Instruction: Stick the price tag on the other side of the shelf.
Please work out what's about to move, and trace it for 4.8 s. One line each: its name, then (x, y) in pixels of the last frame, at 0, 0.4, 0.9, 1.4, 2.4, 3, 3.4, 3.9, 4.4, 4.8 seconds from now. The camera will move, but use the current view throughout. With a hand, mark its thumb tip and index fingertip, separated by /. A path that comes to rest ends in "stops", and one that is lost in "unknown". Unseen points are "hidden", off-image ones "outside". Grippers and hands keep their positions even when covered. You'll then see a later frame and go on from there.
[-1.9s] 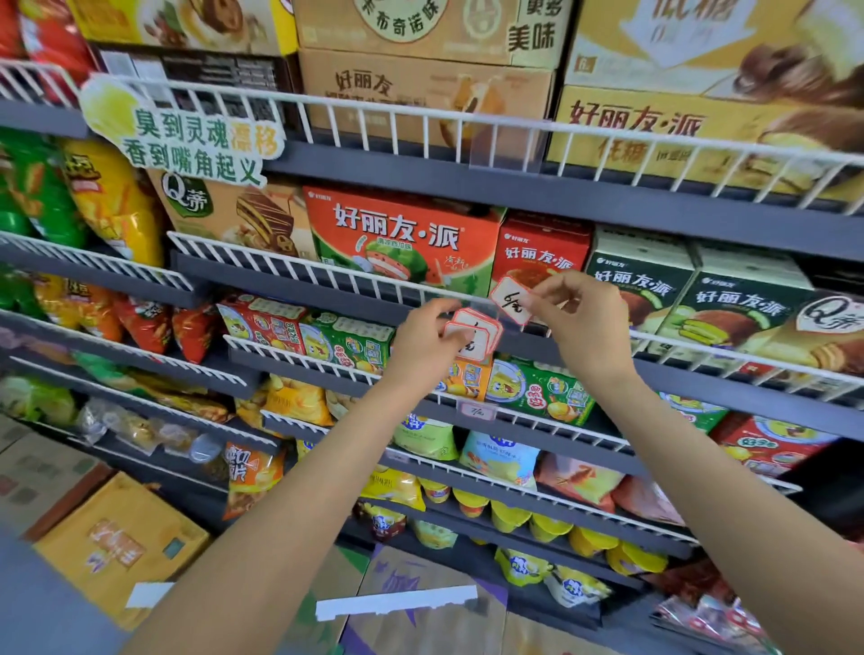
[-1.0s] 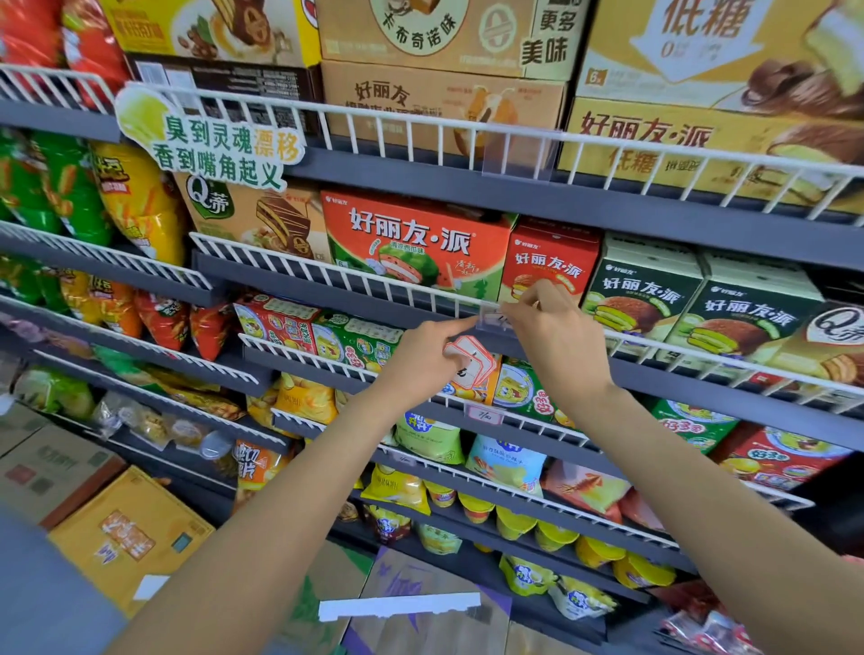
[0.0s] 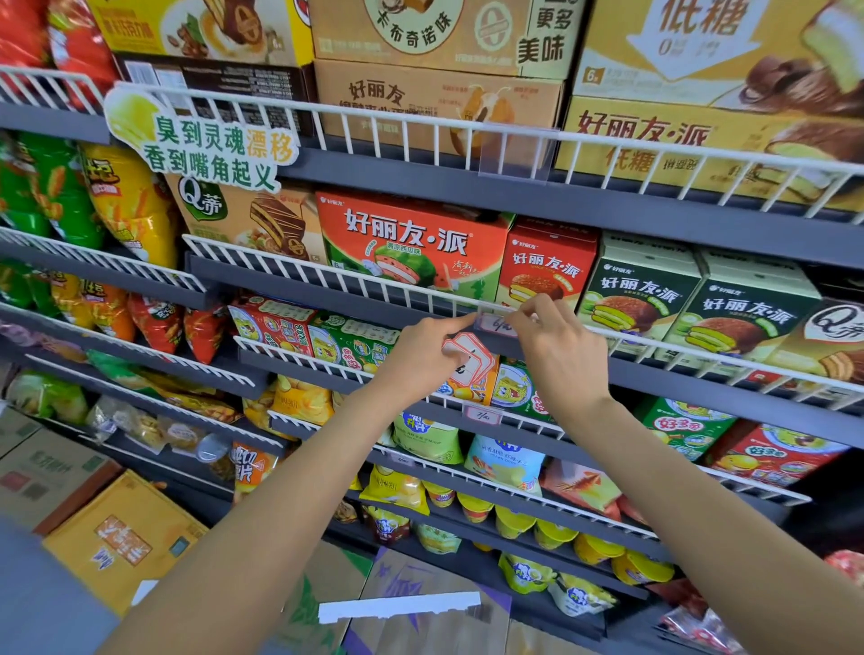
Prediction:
stack of red-bordered price tags: (468, 361) (481, 343) (473, 268) (497, 162) (477, 189) (470, 200) (472, 200) (473, 196) (426, 151) (218, 153)
6 yuan price tag: hidden hidden hidden hidden (541, 92) (514, 147) (522, 149) (522, 150) (502, 141) (482, 132)
left hand: (463, 349)/(479, 307) (475, 335)/(475, 305) (468, 257)/(463, 246) (489, 155)/(485, 142) (475, 191)/(479, 141) (471, 201)/(480, 145) (473, 202)/(479, 146) (474, 202)/(480, 142) (429, 152)/(413, 117) (212, 151)/(209, 134)
right hand: (559, 358)/(529, 335) (558, 358)/(529, 338) (508, 254)/(487, 248) (523, 152)/(539, 163) (564, 85)/(553, 84) (566, 184)/(542, 139) (585, 189)/(536, 121) (589, 202)/(552, 136) (464, 103)/(448, 128) (220, 117)/(230, 129)

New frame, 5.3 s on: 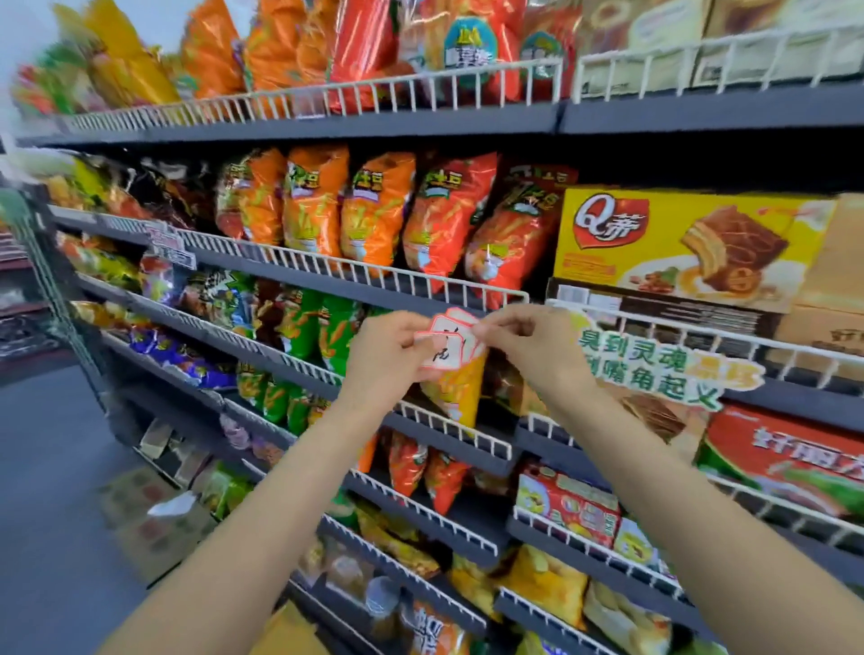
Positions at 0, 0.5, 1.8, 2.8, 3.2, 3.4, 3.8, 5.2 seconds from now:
stack of red-bordered price tags: (451, 343) (321, 302) (243, 269) (238, 272) (226, 280) (226, 279) (226, 278) (189, 268)
7 yuan price tag: hidden (315, 282) (239, 231) (233, 233) (234, 247) (243, 252) (238, 251) (219, 246)
left hand: (437, 341)/(439, 330) (313, 301)/(314, 294) (238, 261)/(245, 246) (234, 265)/(241, 246) (226, 275)/(233, 253) (226, 273)/(233, 251) (227, 274)/(232, 251) (185, 260)/(188, 241)
right hand: (472, 328)/(473, 337) (337, 287)/(337, 288) (256, 228)/(260, 228) (246, 226)/(253, 228) (252, 238)/(254, 235) (268, 264)/(259, 256) (270, 276)/(255, 258) (249, 262)/(245, 240)

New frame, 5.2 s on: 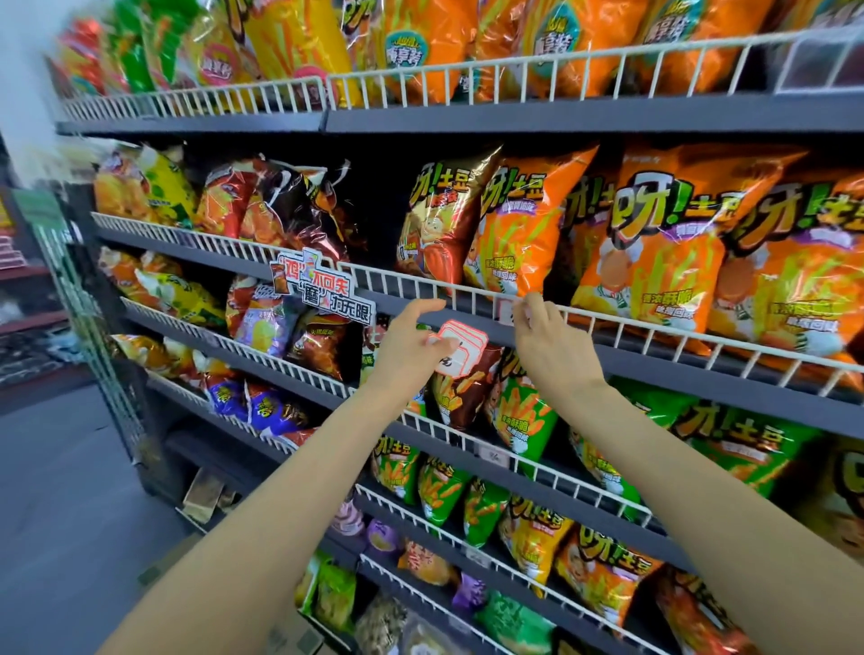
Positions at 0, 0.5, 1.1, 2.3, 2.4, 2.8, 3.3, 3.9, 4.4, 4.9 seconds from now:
stack of red-bordered price tags: (459, 348) (359, 332) (175, 293) (180, 257) (179, 257) (173, 255) (160, 262) (162, 260) (162, 243) (147, 198)
7 yuan price tag: (509, 312) (484, 310) hidden hidden hidden hidden hidden hidden hidden hidden
left hand: (458, 338)/(448, 300) (357, 323)/(355, 313) (168, 283)/(174, 278) (172, 247)/(179, 235) (173, 248)/(183, 241) (168, 245)/(178, 231) (162, 256)/(168, 236) (163, 253)/(170, 234) (160, 235)/(168, 228) (145, 188)/(146, 185)
right hand: (541, 335)/(527, 297) (376, 304)/(367, 311) (175, 276)/(174, 277) (186, 224)/(189, 222) (181, 221)/(185, 220) (177, 218)/(178, 219) (196, 250)/(184, 233) (197, 254)/(185, 241) (193, 243)/(189, 238) (147, 188)/(146, 185)

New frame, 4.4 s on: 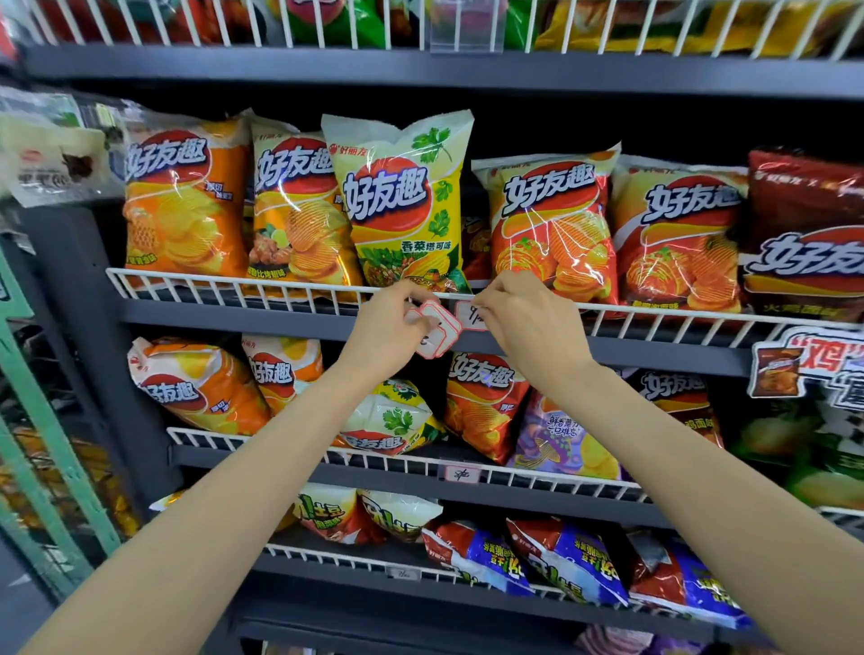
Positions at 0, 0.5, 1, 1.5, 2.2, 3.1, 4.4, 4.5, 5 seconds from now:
stack of red-bordered price tags: (436, 330) (461, 243) (458, 101) (455, 76) (433, 81) (440, 85) (478, 59) (534, 63) outside
10 yuan price tag: hidden hidden (467, 78) outside outside (470, 3) (474, 15) stops
left hand: (437, 314)/(438, 296) (462, 221)/(453, 212) (457, 66)/(450, 59) (452, 33)/(437, 28) (434, 45)/(428, 20) (446, 56)/outside (475, 29)/outside (534, 35)/(523, 16) outside
right hand: (496, 320)/(487, 310) (484, 222)/(468, 212) (478, 70)/(473, 67) outside outside outside outside/(517, 19) outside/(558, 35) outside

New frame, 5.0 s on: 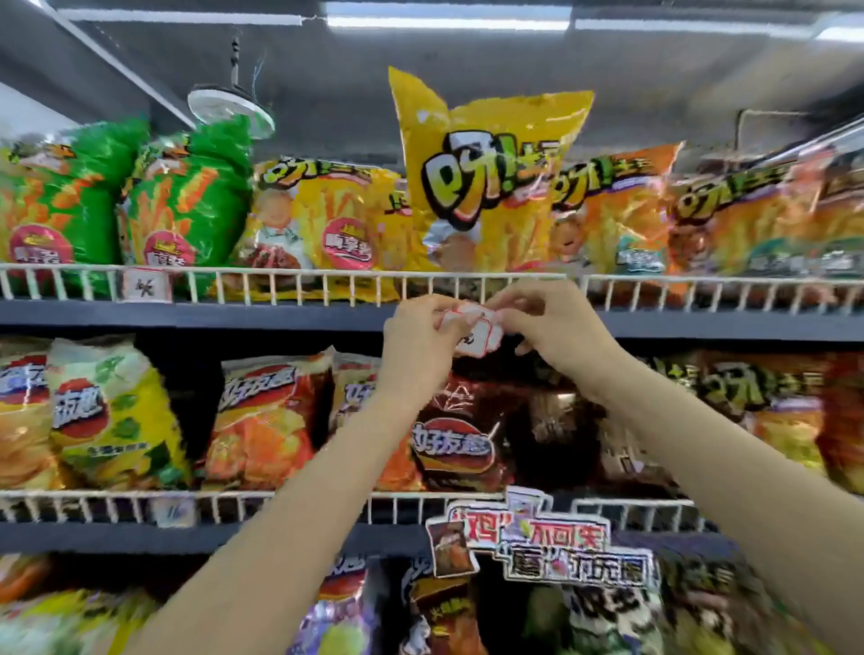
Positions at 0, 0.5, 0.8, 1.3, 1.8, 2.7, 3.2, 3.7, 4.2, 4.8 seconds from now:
stack of red-bordered price tags: (473, 331) (624, 323) (718, 339) hidden hidden hidden hidden hidden hidden hidden
8 yuan price tag: hidden (664, 308) (785, 324) outside outside outside outside outside outside outside
left hand: (476, 302)/(466, 305) (637, 293)/(623, 313) (727, 308)/(708, 329) outside outside outside outside outside outside outside
right hand: (495, 307)/(484, 311) (662, 292)/(651, 296) (778, 310)/(769, 312) outside outside outside outside outside outside outside

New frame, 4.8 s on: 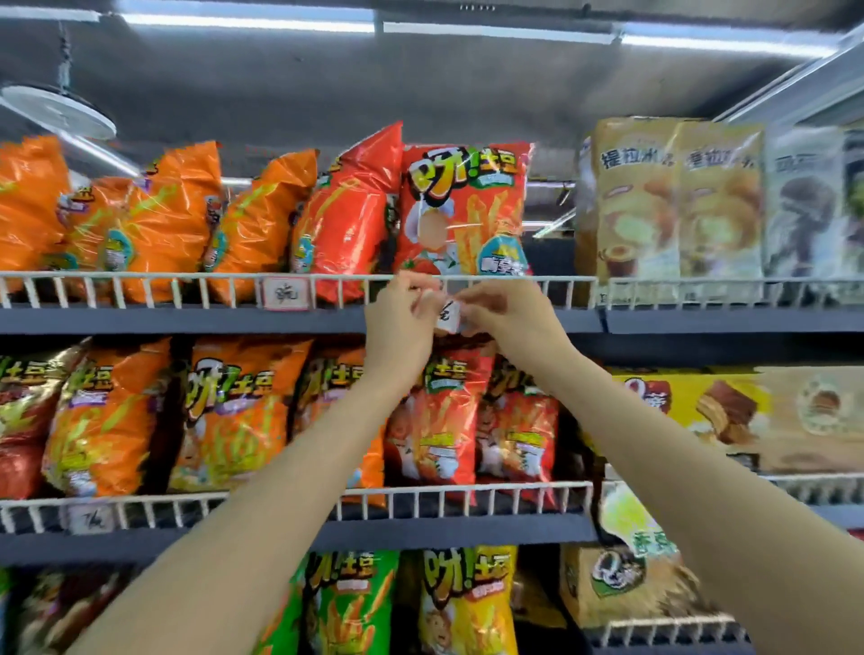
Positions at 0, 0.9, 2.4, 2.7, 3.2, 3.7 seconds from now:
8 yuan price tag: (447, 315) (858, 297) outside outside outside outside
left hand: (439, 290)/(440, 290) (840, 287)/(828, 290) outside outside outside outside
right hand: (466, 303)/(451, 301) outside outside outside outside outside

